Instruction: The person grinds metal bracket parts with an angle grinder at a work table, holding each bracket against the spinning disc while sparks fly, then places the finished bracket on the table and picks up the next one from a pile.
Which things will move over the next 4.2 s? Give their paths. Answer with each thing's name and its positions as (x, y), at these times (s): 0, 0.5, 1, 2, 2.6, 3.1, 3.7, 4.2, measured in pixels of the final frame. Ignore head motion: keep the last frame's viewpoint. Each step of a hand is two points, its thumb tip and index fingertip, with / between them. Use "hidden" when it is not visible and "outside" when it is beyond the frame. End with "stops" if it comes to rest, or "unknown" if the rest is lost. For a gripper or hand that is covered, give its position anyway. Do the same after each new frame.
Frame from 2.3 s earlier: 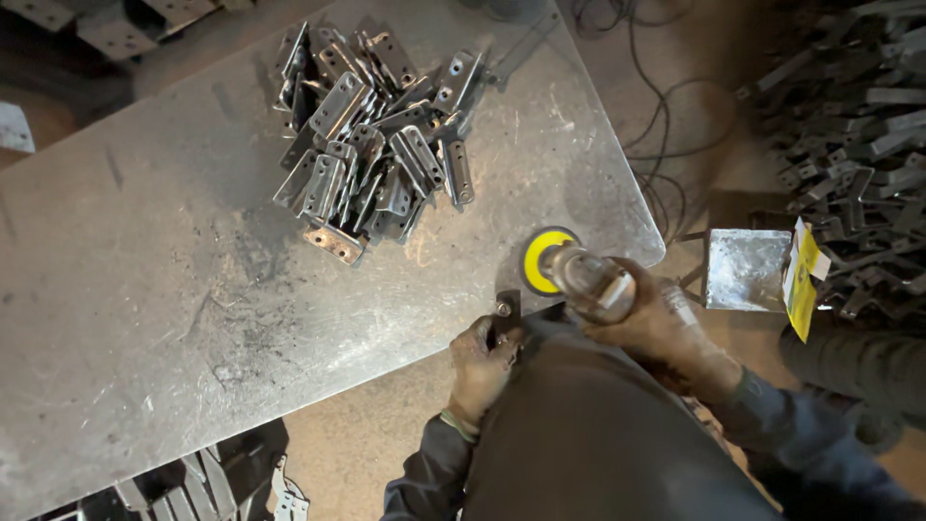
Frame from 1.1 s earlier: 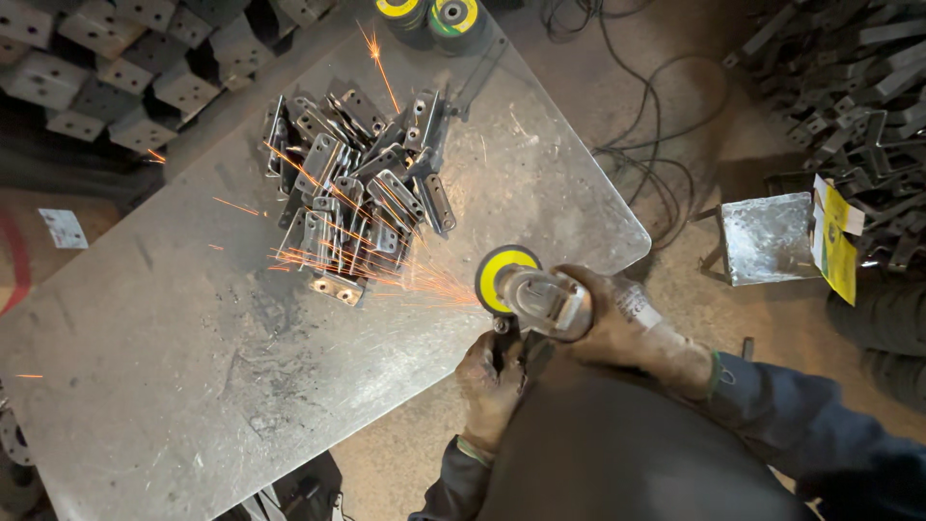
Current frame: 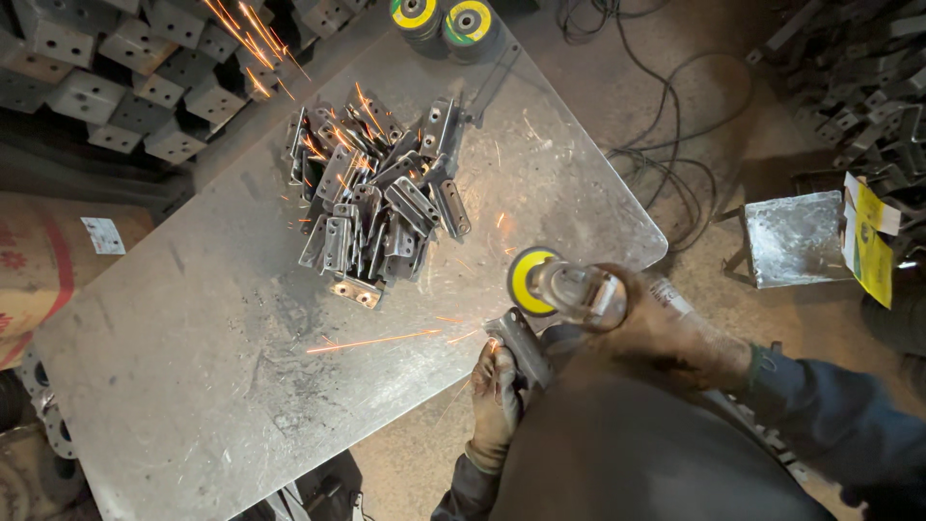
angle grinder with yellow disc: (584, 294) (606, 283) (580, 295) (511, 336) (521, 328) (486, 361) (468, 358) (510, 335)
metal angle bracket with holes: (521, 347) (496, 361) (500, 347) (500, 347) (506, 343) (505, 355) (516, 347) (498, 349)
left hand: (518, 363)/(522, 351) (502, 375)/(502, 364) (505, 356)/(499, 349) (504, 355)/(499, 362) (509, 359)/(515, 360) (512, 362)/(517, 364) (523, 370)/(526, 371) (503, 361)/(496, 357)
right hand: (593, 344)/(585, 277) (603, 325)/(599, 278) (590, 338)/(584, 275) (527, 371)/(522, 310) (530, 366)/(532, 305) (501, 387)/(495, 345) (483, 386)/(474, 340) (519, 373)/(516, 317)

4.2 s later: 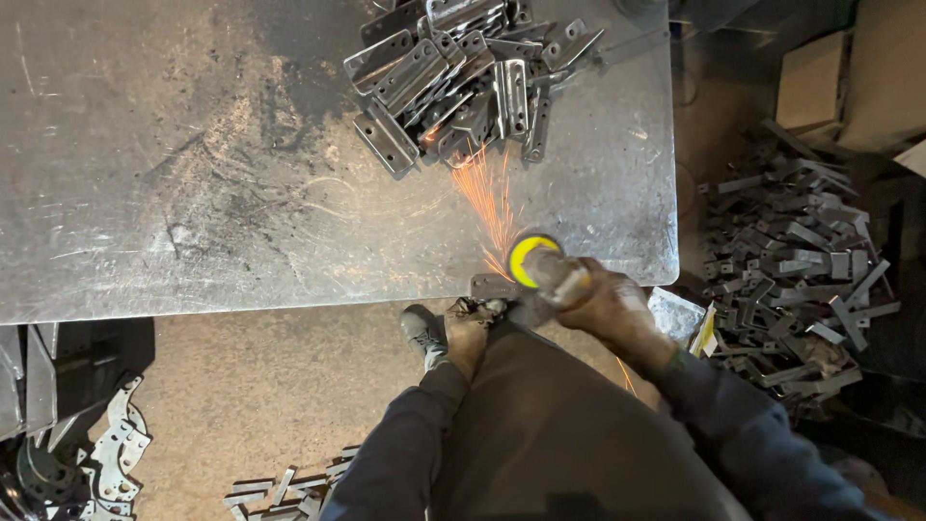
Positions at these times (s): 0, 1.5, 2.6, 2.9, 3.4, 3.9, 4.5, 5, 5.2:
angle grinder with yellow disc: (558, 278) (510, 278) (644, 300) (626, 301) (647, 292) (694, 287) (709, 294) (715, 293) (721, 293)
metal angle bracket with holes: (495, 288) (490, 306) (518, 291) (538, 307) (556, 294) (557, 306) (534, 317) (555, 314) (539, 264)
left hand: (492, 302)/(490, 295) (493, 301)/(495, 300) (511, 306)/(509, 297) (531, 312)/(532, 293) (550, 312)/(546, 285) (548, 311)/(549, 295) (521, 331)/(522, 299) (538, 324)/(549, 300) (534, 276)/(530, 252)
right hand: (554, 316)/(568, 264) (517, 308)/(521, 253) (633, 348)/(640, 290) (630, 350)/(640, 271) (639, 337)/(639, 284) (694, 336)/(663, 280) (711, 338)/(677, 294) (716, 331)/(680, 280) (720, 329)/(688, 281)

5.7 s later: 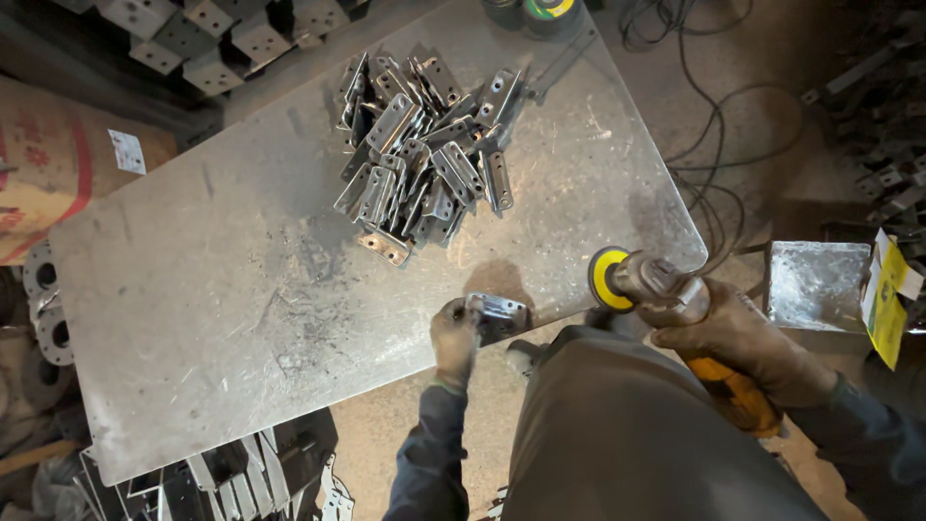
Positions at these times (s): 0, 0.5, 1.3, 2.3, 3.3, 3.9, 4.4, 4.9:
angle grinder with yellow disc: (667, 294) (606, 313) (672, 301) (645, 312) (668, 306) (677, 307) (659, 309) (645, 308)
metal angle bracket with holes: (496, 311) (531, 338) (515, 308) (561, 327) (556, 345) (545, 333) (519, 331) (526, 335)
left hand: (478, 301)/(473, 305) (537, 331)/(535, 314) (511, 323)/(500, 309) (563, 327)/(562, 300) (536, 343)/(539, 329) (524, 333)/(537, 321) (526, 350)/(522, 336) (522, 354)/(519, 344)
right hand: (655, 340)/(639, 298) (619, 360)/(607, 286) (658, 341)/(652, 296) (649, 359)/(646, 296) (661, 355)/(647, 310) (664, 352)/(648, 317) (648, 355)/(637, 307) (635, 351)/(634, 304)

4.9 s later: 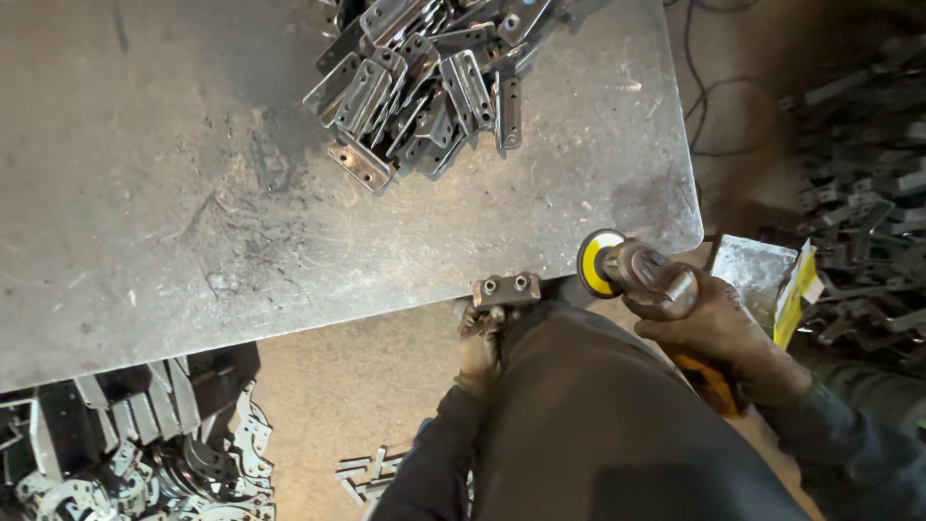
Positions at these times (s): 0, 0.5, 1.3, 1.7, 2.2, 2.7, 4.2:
angle grinder with yellow disc: (657, 284) (656, 278) (681, 229) (612, 203) (608, 204) (619, 212) (665, 224)
metal angle bracket with holes: (506, 291) (504, 292) (489, 252) stops
left hand: (500, 310)/(497, 300) (490, 304)/(492, 289) (530, 278)/(507, 266) (668, 297)/(667, 280) (651, 279)/(649, 250) (666, 294)/(650, 255) (496, 260)/(458, 259)
right hand: (639, 327)/(642, 278) (641, 323)/(645, 274) (664, 283)/(656, 239) (607, 255)/(609, 199) (636, 308)/(627, 240) (621, 276)/(614, 237) (644, 275)/(647, 244)

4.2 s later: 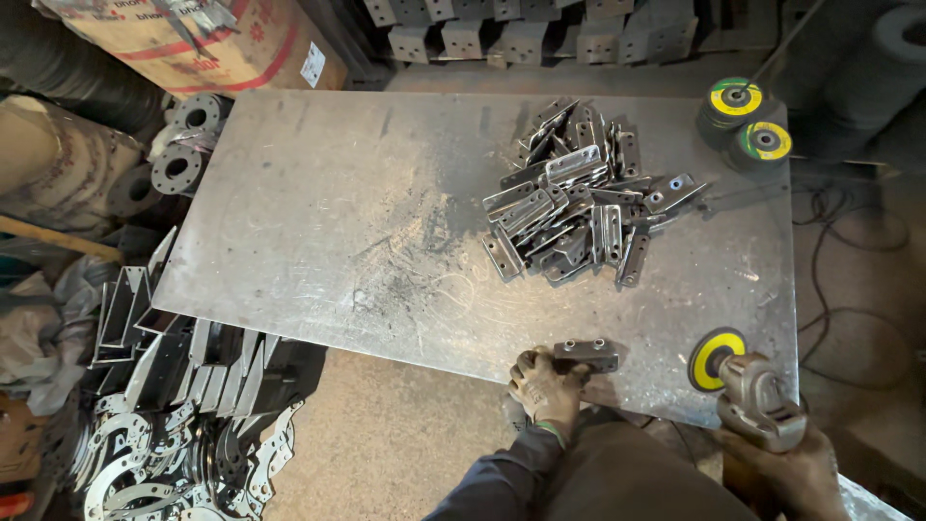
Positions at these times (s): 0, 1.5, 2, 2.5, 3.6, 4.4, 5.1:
angle grinder with yellow disc: (758, 401) (746, 411) (777, 419) (728, 411) (744, 428) (770, 430) (788, 449)
metal angle bracket with holes: (584, 356) (646, 395) (664, 402) (659, 405) (636, 390) (711, 450) (679, 428)
left hand: (587, 369)/(553, 356) (651, 397)/(658, 388) (643, 416)/(660, 393) (653, 388)/(657, 374) (627, 381)/(629, 380) (683, 461)/(706, 443) (663, 471)/(687, 447)
right hand: (726, 442)/(736, 414) (723, 448)/(753, 393) (770, 464)/(755, 414) (713, 449)/(749, 394) (723, 468)/(758, 411) (744, 472)/(751, 425) (764, 490)/(808, 455)

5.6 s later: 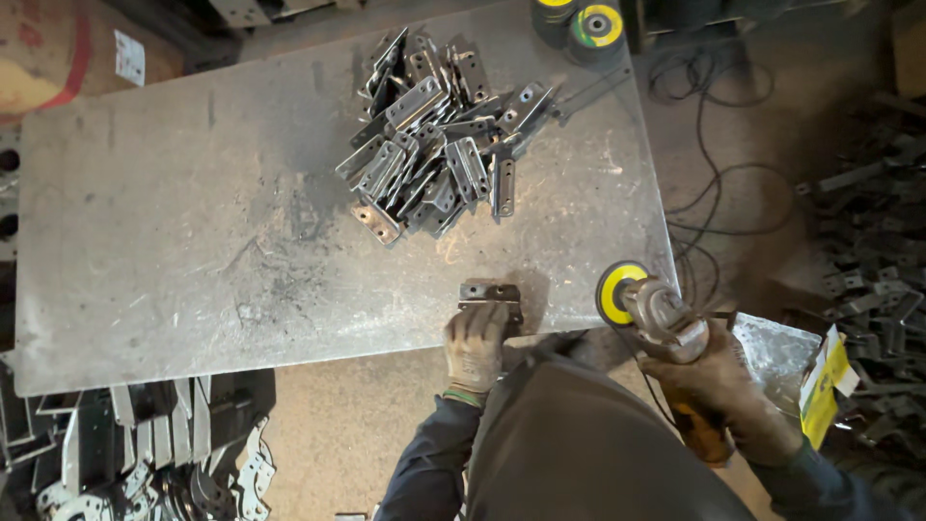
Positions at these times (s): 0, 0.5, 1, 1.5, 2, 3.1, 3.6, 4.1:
angle grinder with yellow disc: (667, 321) (664, 312) (655, 311) (631, 309) (620, 293) (600, 296) (619, 298) (605, 296)
metal angle bracket with holes: (489, 300) (489, 308) (492, 309) (491, 309) (487, 302) (511, 306) (513, 306) (517, 315)
left hand: (499, 328)/(499, 300) (480, 335)/(463, 329) (476, 313)/(481, 309) (475, 315)/(486, 313) (523, 345)/(531, 334) (513, 315)/(519, 314) (512, 319)/(513, 305) (522, 328)/(521, 318)
right hand: (647, 366)/(653, 328) (646, 355)/(652, 318) (638, 354)/(648, 318) (612, 352)/(627, 314) (598, 332)/(606, 297) (592, 343)/(602, 284) (603, 336)/(618, 286) (609, 345)/(595, 297)

